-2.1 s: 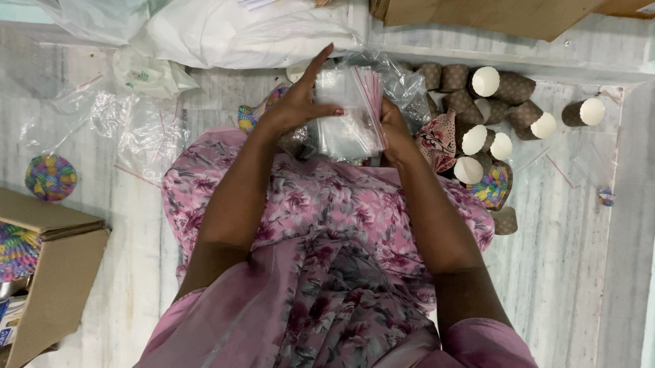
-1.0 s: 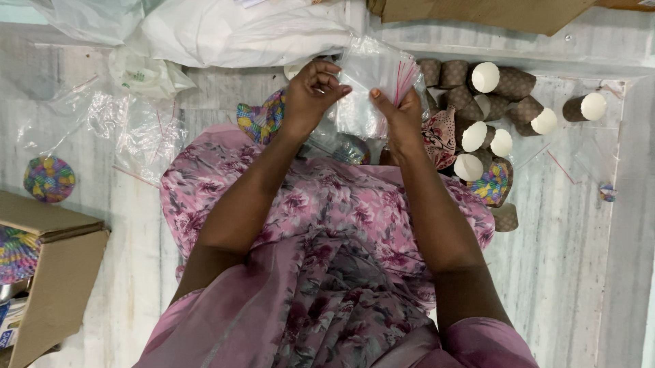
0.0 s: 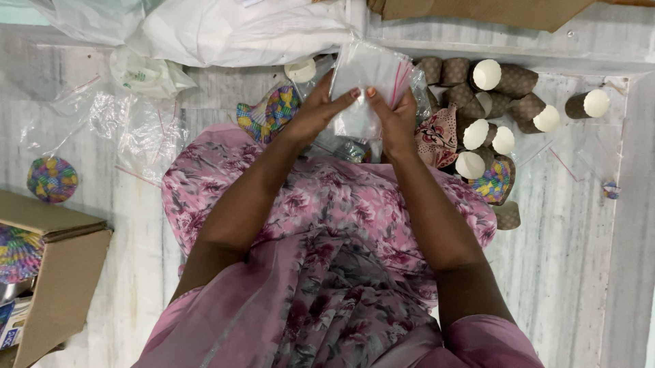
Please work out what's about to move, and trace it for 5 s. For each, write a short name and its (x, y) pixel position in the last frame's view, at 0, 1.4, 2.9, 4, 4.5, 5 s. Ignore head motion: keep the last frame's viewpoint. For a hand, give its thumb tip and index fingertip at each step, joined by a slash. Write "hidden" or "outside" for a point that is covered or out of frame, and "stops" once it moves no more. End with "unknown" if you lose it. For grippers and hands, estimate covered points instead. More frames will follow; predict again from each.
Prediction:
stack of clear zip bags with pink seals: (369, 89) (293, 193) (353, 104) (365, 103) stops
left hand: (356, 95)/(348, 68) (280, 207)/(272, 180) (302, 65)/(305, 48) (338, 131)/(368, 116) (318, 132)/(358, 124) (319, 128)/(358, 133)
right hand: (370, 90)/(381, 80) (290, 197)/(294, 180) (355, 123)/(357, 112) (364, 119)/(362, 115) (365, 115)/(358, 113) (374, 106)/(377, 109)

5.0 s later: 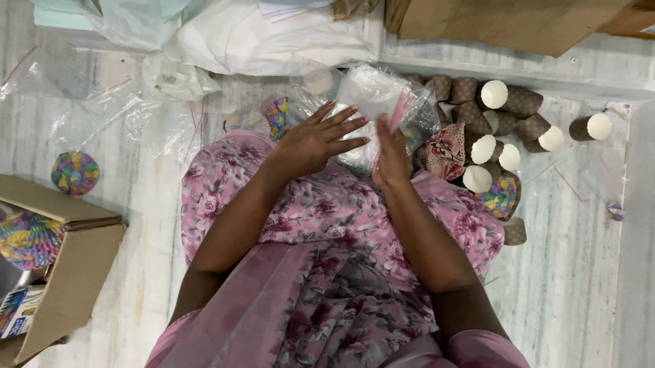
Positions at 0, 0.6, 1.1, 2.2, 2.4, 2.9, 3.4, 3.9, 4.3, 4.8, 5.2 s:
stack of clear zip bags with pink seals: (372, 114) (372, 116) (373, 117) (379, 111) (376, 111) (371, 111) (366, 115) (361, 118) (363, 119) (373, 114) (412, 93)
clear zip bag with red seal: (170, 129) (170, 129) (170, 129) (170, 129) (170, 129) (170, 129) (170, 129) (167, 119) (171, 117) (229, 115) (319, 128)
left hand: (330, 135)/(367, 142) (313, 121)/(333, 89) (341, 123)/(304, 79) (341, 141)/(373, 125) (345, 151)/(370, 121) (376, 173)/(372, 115) (273, 75)/(278, 59) (210, 154)/(188, 117) (210, 144)/(196, 116) (206, 133)/(209, 130) (338, 127)/(310, 125)
right hand: (384, 116)/(386, 119) (374, 114)/(379, 109) (367, 121)/(370, 123) (374, 127)/(374, 119) (374, 126)/(374, 119) (383, 123)/(366, 124) (372, 119)/(369, 120) (367, 118)/(371, 129) (369, 120)/(367, 120) (378, 117)/(382, 110) (418, 98)/(420, 92)

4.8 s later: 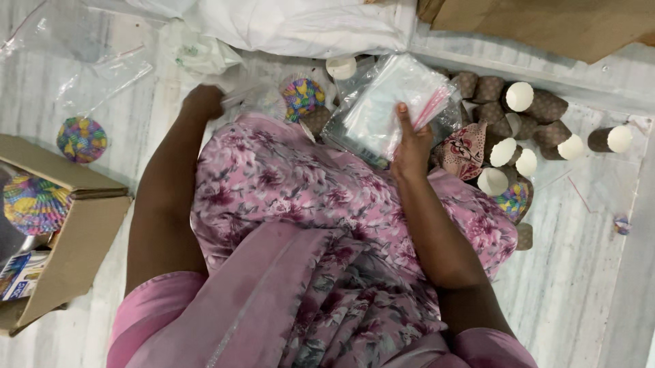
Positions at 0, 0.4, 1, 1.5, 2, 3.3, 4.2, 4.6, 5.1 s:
stack of clear zip bags with pink seals: (397, 104) (441, 87) (383, 108) (387, 104) (352, 157) (414, 108) (397, 129) (416, 128) (398, 133)
clear zip bag with red seal: (242, 92) (339, 114) hidden hidden (349, 118) stops
clear zip bag with red seal: hidden hidden hidden hidden (292, 95) (288, 91) (370, 84) (383, 73) (364, 89)
left hand: (216, 109)/(219, 105) (356, 115)/(326, 110) (382, 90)/(378, 68) (387, 89)/(367, 53) (335, 166)/(328, 139) (292, 87)/(280, 75) (343, 115)/(362, 100) (349, 96)/(340, 85) (350, 93)/(368, 76)
right hand: (402, 108)/(405, 102) (449, 93)/(448, 86) (398, 106)/(402, 110) (388, 109)/(408, 92) (365, 139)/(382, 119) (423, 105)/(429, 97) (403, 121)/(404, 109) (418, 128)/(421, 100) (403, 130)/(406, 109)

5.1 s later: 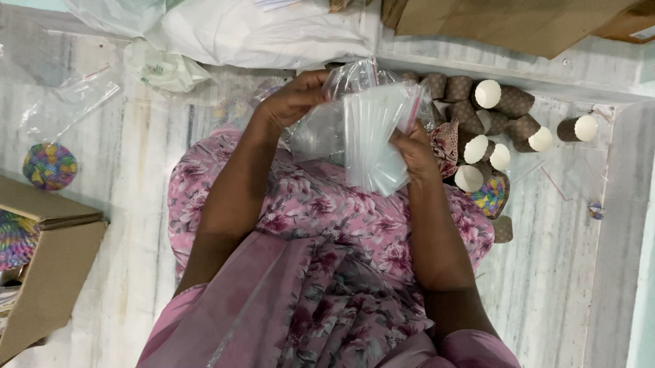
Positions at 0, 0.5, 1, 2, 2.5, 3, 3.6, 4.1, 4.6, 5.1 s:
stack of clear zip bags with pink seals: (381, 135) (405, 116) (405, 109) (387, 111) (381, 123) (413, 103) (396, 110) (401, 109) (399, 105) (408, 93)
clear zip bag with red seal: (343, 94) (358, 65) (371, 52) (378, 66) (361, 75) (340, 52) (389, 102) hidden hidden hidden
left hand: (330, 99)/(346, 81) (310, 75)/(308, 18) (310, 74)/(327, 32) (350, 99)/(361, 60) (332, 65)/(368, 71) (329, 64)/(297, 17) (381, 106)/(377, 58) (385, 108)/(382, 73) (386, 111)/(382, 72) (280, 106)/(247, 84)
right hand: (385, 131)/(387, 111) (413, 115)/(414, 96) (415, 110)/(418, 96) (396, 108)/(392, 103) (392, 120)/(388, 104) (421, 101)/(424, 94) (396, 111)/(403, 102) (396, 111)/(407, 101) (422, 106)/(413, 90) (412, 95)/(425, 84)

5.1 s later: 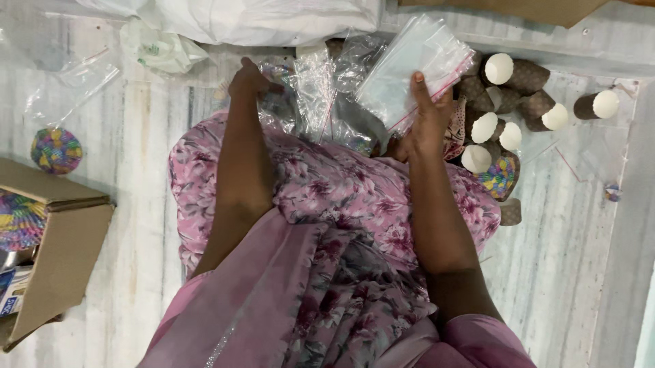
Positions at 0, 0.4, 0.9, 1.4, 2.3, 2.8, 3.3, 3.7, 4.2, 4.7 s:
stack of clear zip bags with pink seals: (413, 74) (406, 81) (385, 94) (407, 89) (395, 89) (417, 84) (413, 86) (409, 81) (409, 80) (419, 76)
clear zip bag with red seal: (316, 90) (316, 90) (316, 90) (316, 90) (316, 90) (316, 90) (316, 90) (316, 90) (316, 90) (321, 104)
clear zip bag with red seal: (274, 94) (310, 80) (377, 89) hidden hidden hidden hidden hidden hidden hidden
left hand: (281, 90)/(246, 67) (281, 70)/(288, 59) (354, 59)/(342, 1) (393, 125)/(399, 85) (357, 58)/(359, 15) (351, 77)/(352, 69) (390, 89)/(383, 31) (422, 129)/(419, 72) (422, 133)/(423, 70) (324, 94)/(297, 85)
right hand: (417, 76)/(432, 64) (411, 79)/(425, 70) (399, 102)/(412, 88) (409, 90)/(417, 76) (405, 87)/(411, 79) (425, 82)/(431, 72) (420, 83)/(433, 73) (412, 86)/(417, 73) (420, 81)/(414, 72) (432, 75)/(436, 68)

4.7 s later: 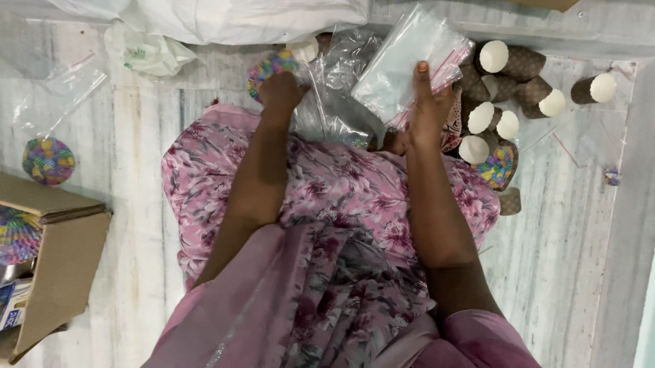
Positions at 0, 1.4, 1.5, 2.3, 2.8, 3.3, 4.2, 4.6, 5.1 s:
stack of clear zip bags with pink seals: (411, 67) (386, 90) (389, 91) (405, 74) (401, 73) (421, 66) (445, 56) (442, 61) (443, 61)
clear zip bag with red seal: (312, 100) (364, 75) (369, 79) (350, 67) (329, 64) (282, 34) hidden hidden hidden
left hand: (316, 89)/(288, 82) (364, 54)/(356, 35) (373, 63)/(356, 28) (338, 35)/(328, 33) (305, 23)/(305, 10) (251, 13)/outside (301, 59)/(290, 51) (343, 101)/(327, 82) (358, 108)/(374, 102)
right hand: (424, 66)/(428, 58) (388, 87)/(391, 75) (392, 84)/(393, 75) (412, 70)/(421, 61) (410, 70)/(418, 63) (433, 62)/(445, 55) (456, 59)/(458, 52) stops

